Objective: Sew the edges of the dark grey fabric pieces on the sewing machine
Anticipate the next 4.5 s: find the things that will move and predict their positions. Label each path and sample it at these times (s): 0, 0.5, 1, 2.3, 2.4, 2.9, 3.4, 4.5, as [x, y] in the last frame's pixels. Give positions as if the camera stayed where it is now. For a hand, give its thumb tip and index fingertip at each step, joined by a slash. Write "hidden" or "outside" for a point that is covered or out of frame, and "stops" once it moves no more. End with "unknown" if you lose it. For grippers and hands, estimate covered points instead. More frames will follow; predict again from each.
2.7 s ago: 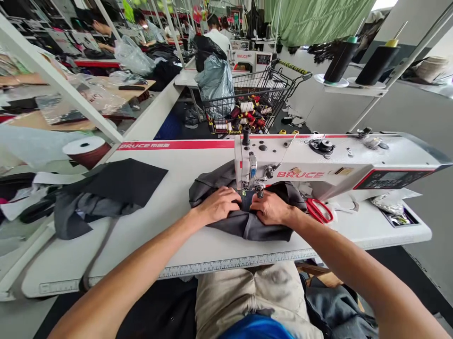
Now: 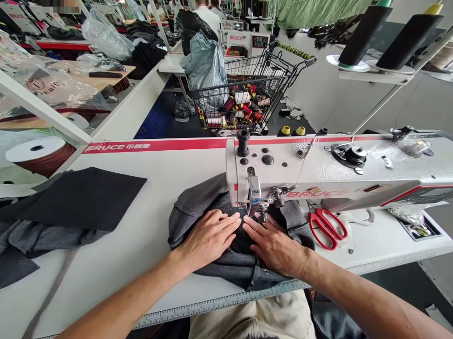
dark grey fabric garment with eyelets: [239, 234] [239, 232] [239, 232] [236, 225] [237, 226] [237, 224] [238, 220] [239, 228]
left hand: [234, 233]/[244, 222] [234, 232]/[248, 222] [231, 230]/[245, 223] [232, 219]/[242, 215] [232, 219]/[242, 214] [230, 217]/[238, 216] [229, 215]/[237, 213] [231, 272]/[240, 262]
right hand: [253, 246]/[242, 226] [252, 241]/[241, 222] [258, 240]/[243, 227] [253, 236]/[243, 219] [252, 235]/[243, 219] [252, 231]/[244, 217] [254, 226]/[245, 214] [263, 276]/[262, 279]

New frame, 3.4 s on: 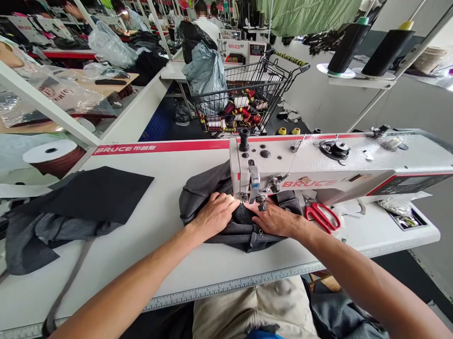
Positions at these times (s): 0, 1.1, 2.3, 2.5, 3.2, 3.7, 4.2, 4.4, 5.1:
dark grey fabric garment with eyelets: [239, 213] [241, 219] [239, 221] [239, 219] [238, 220] [237, 219] [237, 213] [237, 211] [231, 204]
left hand: [231, 208]/[239, 207] [233, 257]/[241, 249] [242, 238]/[247, 224] [240, 238]/[245, 223] [235, 235]/[243, 217] [234, 233]/[241, 215] [234, 224]/[240, 209] [233, 221]/[239, 208] [232, 213]/[236, 202]
right hand: [254, 219]/[246, 207] [263, 261]/[262, 264] [255, 244]/[246, 218] [256, 246]/[246, 221] [258, 246]/[249, 221] [257, 243]/[249, 219] [254, 233]/[247, 212] [253, 231]/[246, 209] [252, 223]/[247, 210]

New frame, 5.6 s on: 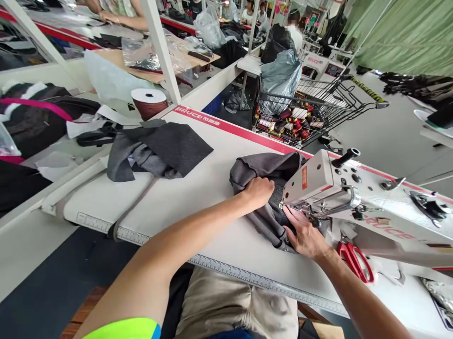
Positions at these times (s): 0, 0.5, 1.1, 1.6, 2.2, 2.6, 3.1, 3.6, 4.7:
red-handled scissors: [351, 256] [351, 256] [351, 256] [348, 255] [368, 264] [337, 287] [280, 230] [281, 229] [350, 283]
left hand: [272, 190]/[268, 189] [268, 185]/[267, 189] [264, 190]/[264, 194] [261, 192]/[260, 197] [265, 193]/[264, 199] [261, 190]/[263, 195] [258, 189]/[261, 194] [259, 188]/[263, 191] [271, 191]/[280, 186]
right hand: [286, 227]/[282, 207] [285, 227]/[282, 207] [330, 248]/[327, 239] [351, 260]/[351, 244] [372, 273]/[371, 252] [327, 290]/[327, 270] [273, 216]/[266, 226] [274, 219]/[271, 230] [346, 288]/[351, 274]

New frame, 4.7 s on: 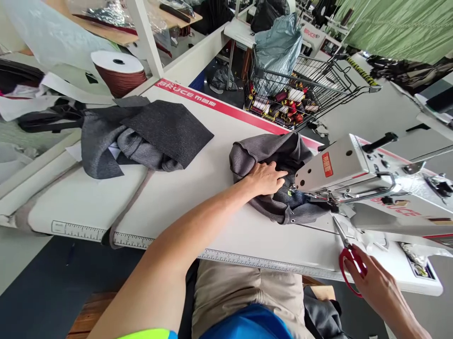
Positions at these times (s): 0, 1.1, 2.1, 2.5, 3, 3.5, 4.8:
left hand: [281, 178]/[287, 172] [275, 182]/[286, 183] [275, 188]/[275, 190] [277, 181]/[275, 174] [276, 178]/[270, 179] [277, 176]/[272, 178] [286, 197]/[288, 186]
right hand: [348, 260]/[350, 247] [336, 237]/[326, 221] [280, 208]/[279, 201] [281, 210]/[279, 203] [282, 210]/[278, 199] [281, 211]/[278, 198] [299, 214]/[291, 206]

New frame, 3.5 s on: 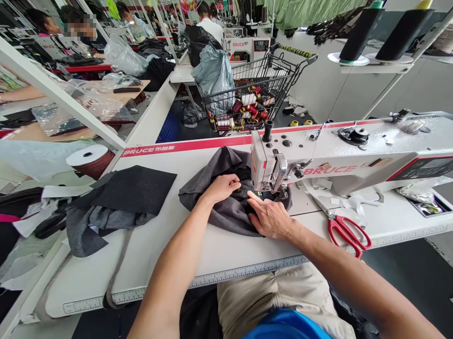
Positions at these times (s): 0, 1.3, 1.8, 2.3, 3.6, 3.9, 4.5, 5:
dark grey fabric garment with eyelets: [232, 194] [238, 193] [239, 192] [239, 187] [250, 205] [252, 211] [256, 207] [257, 206]
left hand: [240, 184]/[238, 188] [256, 199]/[256, 187] [256, 199]/[256, 187] [257, 200]/[256, 185] [256, 221]/[258, 203] [256, 228]/[262, 211] [252, 220]/[257, 210] [251, 218]/[253, 209]
right hand: [251, 216]/[248, 204] [272, 210]/[265, 204] [272, 207]/[267, 202] [276, 190]/[279, 192] [275, 212]/[271, 213] [277, 217]/[263, 212] [276, 212]/[264, 198] [274, 209]/[265, 197]

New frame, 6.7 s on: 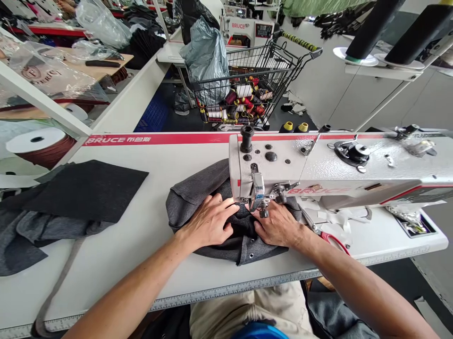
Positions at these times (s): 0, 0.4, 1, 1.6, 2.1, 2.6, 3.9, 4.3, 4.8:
left hand: [229, 222]/[233, 216] [229, 223]/[246, 216] [229, 221]/[245, 216] [229, 219]/[243, 215] [231, 223]/[243, 218] [233, 223]/[245, 215] [233, 219]/[243, 211] [232, 217]/[243, 210] [234, 215]/[243, 207]
right hand: [256, 222]/[251, 215] [257, 223]/[244, 210] [256, 223]/[244, 209] [255, 222]/[245, 209] [256, 230]/[246, 222] [259, 231]/[246, 224] [260, 230]/[246, 216] [260, 227]/[246, 214] [260, 224]/[246, 210]

